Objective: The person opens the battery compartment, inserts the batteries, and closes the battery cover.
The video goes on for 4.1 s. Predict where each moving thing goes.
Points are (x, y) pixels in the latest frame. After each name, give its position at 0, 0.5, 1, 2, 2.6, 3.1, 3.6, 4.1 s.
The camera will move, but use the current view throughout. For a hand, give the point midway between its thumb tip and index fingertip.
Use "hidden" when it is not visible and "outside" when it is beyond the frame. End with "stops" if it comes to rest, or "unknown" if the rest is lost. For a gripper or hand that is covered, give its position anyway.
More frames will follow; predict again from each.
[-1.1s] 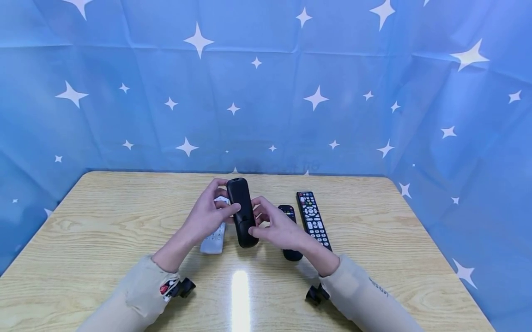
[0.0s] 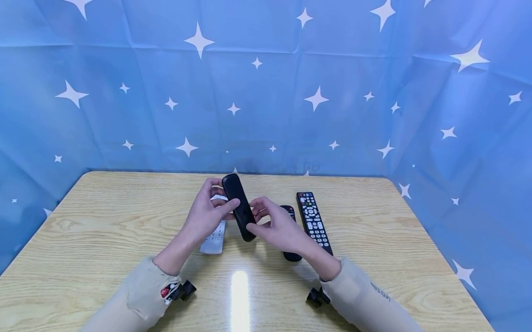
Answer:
black remote control: (239, 207) (243, 206) (242, 205) (225, 208) (204, 213) (194, 220) (191, 226) (192, 226)
left hand: (239, 193) (245, 193) (244, 189) (232, 188) (214, 192) (206, 199) (202, 209) (205, 212)
right hand: (255, 216) (251, 217) (250, 216) (260, 218) (274, 220) (279, 222) stops

